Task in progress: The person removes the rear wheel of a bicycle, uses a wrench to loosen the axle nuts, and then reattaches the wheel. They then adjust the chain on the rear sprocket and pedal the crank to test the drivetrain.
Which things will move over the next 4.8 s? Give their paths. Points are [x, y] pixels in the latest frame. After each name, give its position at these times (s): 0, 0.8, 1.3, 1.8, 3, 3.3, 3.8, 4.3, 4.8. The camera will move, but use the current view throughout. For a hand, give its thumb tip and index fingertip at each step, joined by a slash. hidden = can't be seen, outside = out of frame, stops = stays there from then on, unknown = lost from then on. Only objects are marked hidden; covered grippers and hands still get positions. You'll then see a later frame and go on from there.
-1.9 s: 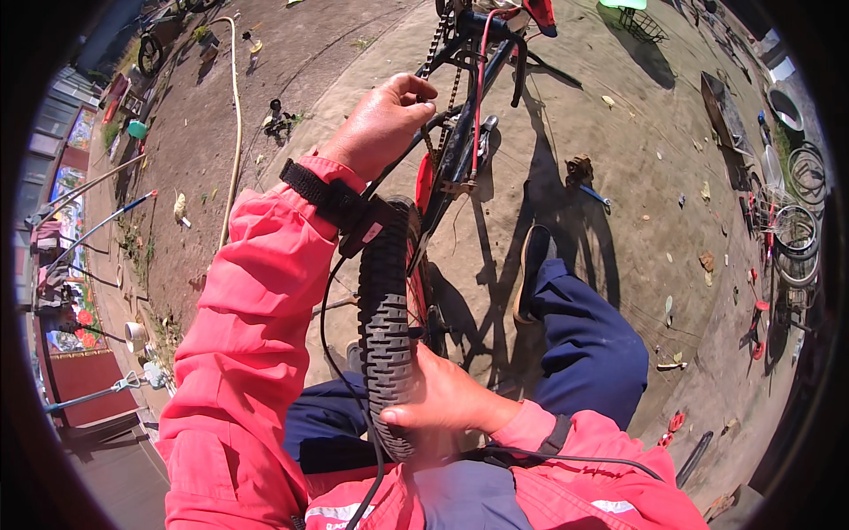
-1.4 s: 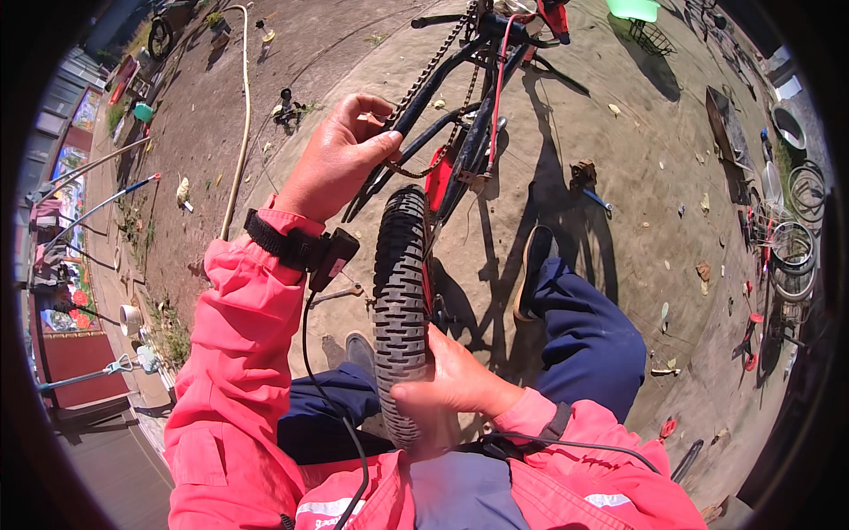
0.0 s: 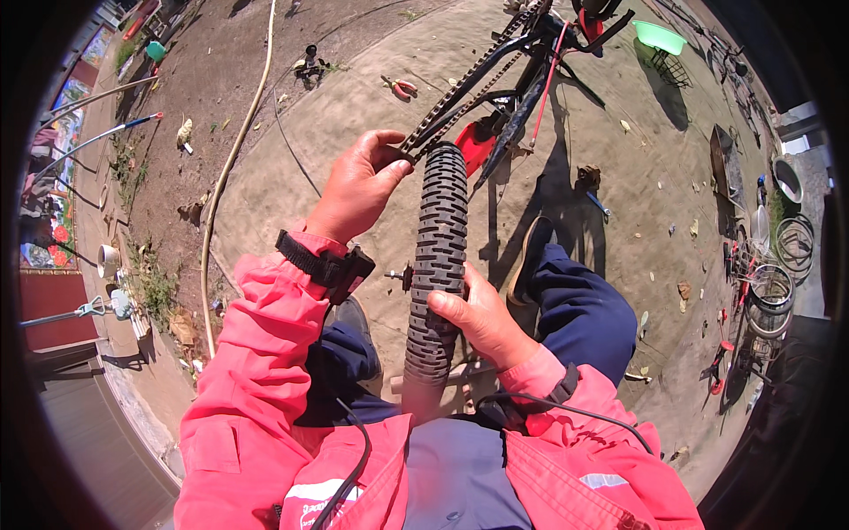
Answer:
bicycle wheel with black tire and red spokes: [436, 274] [421, 274] [413, 264] [409, 273] [413, 308] [434, 308] [461, 294] [476, 286] [482, 279]
right hand: [427, 293]/[426, 266] [459, 249]/[440, 243] [493, 195]/[448, 203] [553, 181]/[464, 193] [579, 242]/[472, 214] [648, 204]/[512, 197] [667, 117]/[559, 118] [637, 66]/[544, 78] [631, 55]/[549, 66]

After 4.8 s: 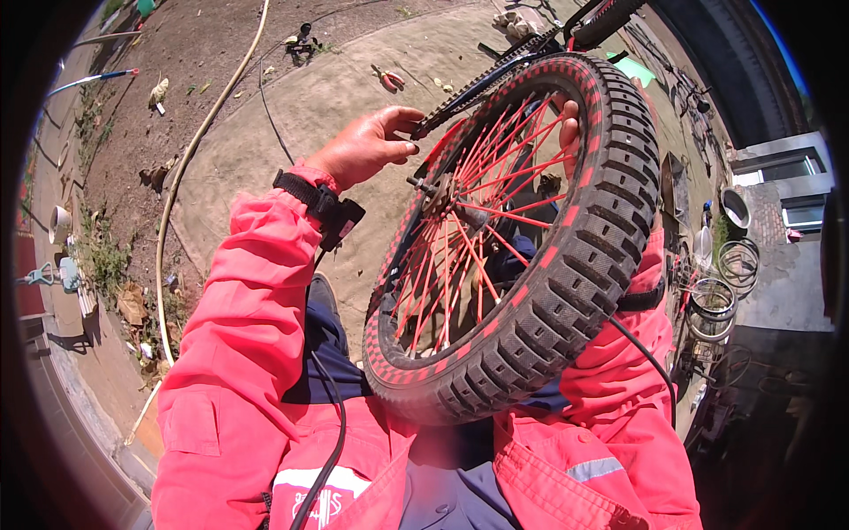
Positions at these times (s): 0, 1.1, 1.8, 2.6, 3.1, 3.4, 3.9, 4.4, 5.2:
bicycle wheel with black tire and red spokes: [501, 236] [508, 225] [511, 225] [502, 226] [493, 229] [461, 242] [466, 268] [455, 286] [425, 294]
bicycle chain: [475, 83] [448, 100] [455, 84] [474, 70] [479, 68] [490, 68] [511, 77] stops
left hand: [416, 146]/[428, 117] [419, 136]/[424, 115] [421, 118]/[413, 120] [423, 104]/[414, 101] [427, 98]/[419, 102] [430, 119]/[428, 116] [396, 122]/[390, 113] [403, 128]/[393, 119] [427, 230]/[395, 221]
right hand: [635, 85]/[583, 80] [534, 263]/[470, 198] [530, 279]/[474, 208] [498, 325]/[461, 238] [479, 344]/[448, 254] [447, 365]/[423, 283] [442, 366]/[426, 284] [430, 388]/[425, 313] [400, 377]/[393, 316]

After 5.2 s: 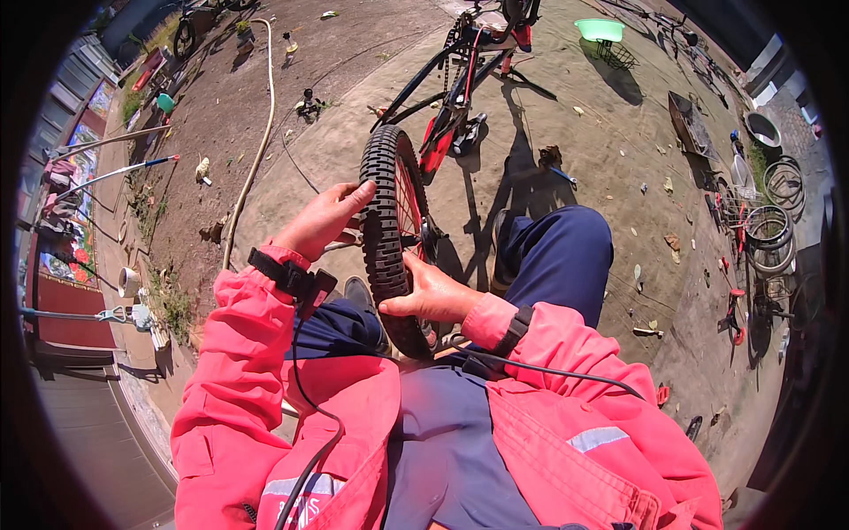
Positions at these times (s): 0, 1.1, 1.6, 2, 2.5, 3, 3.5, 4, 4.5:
bicycle wheel with black tire and red spokes: [395, 236] [392, 189] [388, 233] [387, 230] [393, 212] [393, 213] [388, 230] [386, 239] [389, 231]
bicycle chain: [447, 69] [447, 69] [447, 69] [448, 53] [446, 51] [445, 49] [442, 50] [437, 64] [437, 45]
left hand: [370, 178]/[368, 192] [374, 173]/[387, 193] [370, 86]/[370, 96] [445, 29]/[446, 37] [458, 24]/[451, 34] [462, 27]/[450, 30] [459, 24]/[450, 34] [446, 49]/[440, 48] [444, 31]/[443, 33]
right hand: [384, 307]/[381, 265] [388, 252]/[379, 255] [368, 292]/[382, 294] [360, 298]/[364, 296] [416, 271]/[416, 286] [401, 265]/[401, 283] [360, 271]/[365, 287] [357, 283]/[355, 297] [355, 275]/[354, 283]

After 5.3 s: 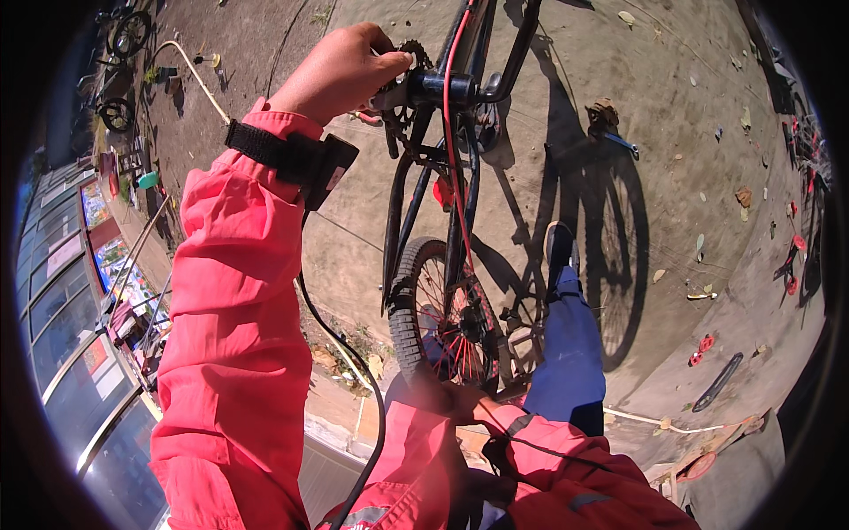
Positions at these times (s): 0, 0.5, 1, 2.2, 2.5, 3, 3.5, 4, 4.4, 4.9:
bicycle chain: [394, 132] [397, 127] [397, 126] [374, 108] [360, 139] [394, 139] [403, 143] stops
left hand: [409, 56]/[391, 61] [386, 47]/[372, 46] [394, 42]/[402, 35] [369, 41]/[382, 31] [362, 84]/[373, 64] [403, 168]/[392, 138] [391, 184]/[381, 167] [376, 335]/[372, 326] [447, 394]/[448, 373] [461, 398]/[454, 373]
right hand: [435, 405]/[435, 395] [437, 402]/[436, 394] [439, 402]/[436, 394] [440, 412]/[437, 391] [437, 409]/[435, 390] [440, 408]/[441, 392] [438, 418]/[444, 392] [440, 416]/[445, 381] [449, 414]/[450, 378] [447, 413]/[456, 377]

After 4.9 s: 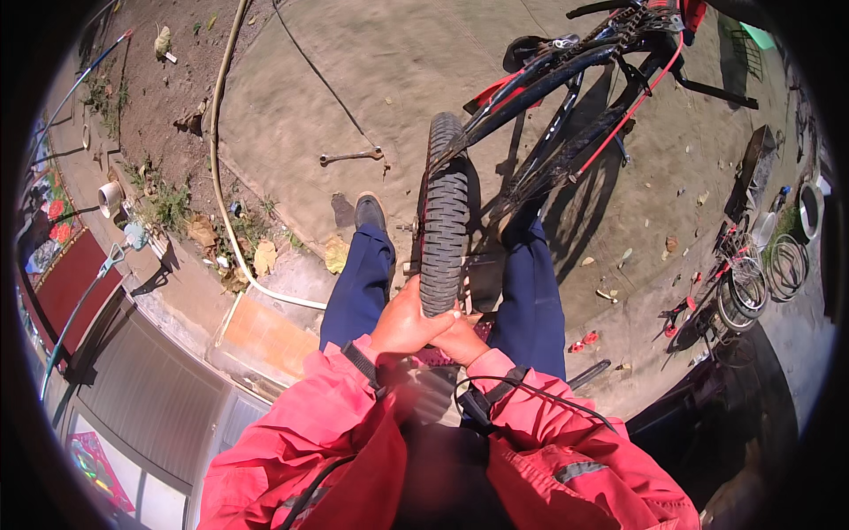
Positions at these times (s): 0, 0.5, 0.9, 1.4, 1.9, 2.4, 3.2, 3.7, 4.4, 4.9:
bicycle wheel with black tire and red spokes: [444, 215] [457, 228] [433, 278] [444, 269] [426, 274] [455, 222] [453, 242] [448, 259] [472, 247] [482, 244]
bicycle chain: [610, 29] [610, 29] [610, 29] [606, 51] [636, 81] [633, 101] [487, 138] [460, 150] [446, 156] [449, 147]
left hand: [455, 314]/[443, 281] [450, 296]/[434, 268] [535, 156]/[529, 120] [576, 84]/[571, 62] [566, 130]/[554, 115] [530, 199]/[525, 178] [417, 237]/[415, 222] [408, 237]/[405, 223] stops
right hand: [414, 331]/[424, 288] [415, 337]/[416, 299] [405, 333]/[409, 299] [406, 339]/[409, 291] [400, 334]/[404, 299] [412, 335]/[407, 307] [414, 328]/[416, 299] [413, 361]/[409, 342] [473, 366]/[460, 304] [494, 368]/[470, 297]

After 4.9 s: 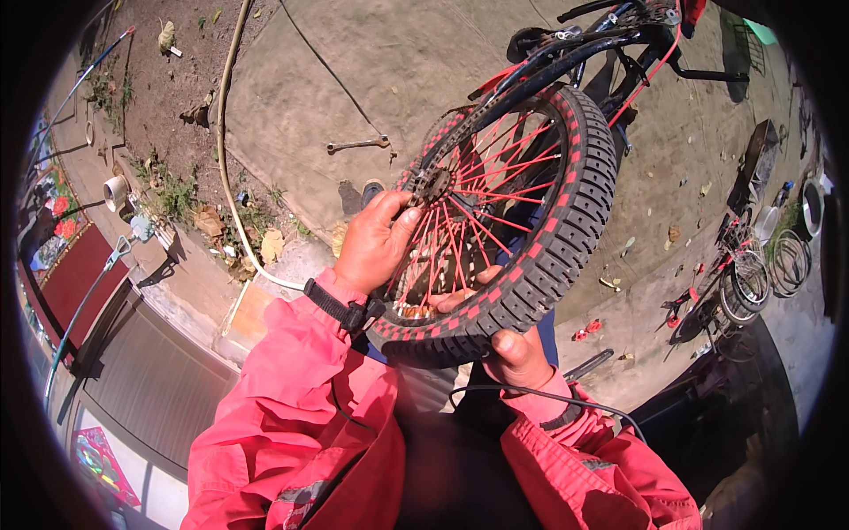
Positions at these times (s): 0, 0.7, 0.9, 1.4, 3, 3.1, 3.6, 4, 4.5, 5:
bicycle wheel with black tire and red spokes: [488, 221] [490, 222] [489, 222] [492, 228] [451, 216] [448, 211] [453, 212] [449, 211] [443, 212] [453, 213]
bicycle chain: [458, 130] [454, 129] [453, 128] [463, 120] [443, 144] [450, 133] [477, 115] [476, 114] [497, 98] [471, 124]
left hand: [416, 213]/[413, 202] [410, 214]/[407, 198] [411, 212]/[407, 193] [421, 197]/[420, 180] [398, 166]/[390, 161] [400, 162]/[395, 162] [430, 143]/[425, 143] [431, 142]/[426, 144] [449, 111]/[441, 116] [433, 154]/[424, 150]
right hand: [501, 339]/[478, 274] [514, 340]/[486, 268] [516, 340]/[485, 270] [508, 344]/[483, 276] [410, 279]/[415, 252] [408, 277]/[420, 250] [425, 263]/[435, 247] [443, 261]/[441, 249] [452, 255]/[442, 249] [470, 247]/[431, 244]

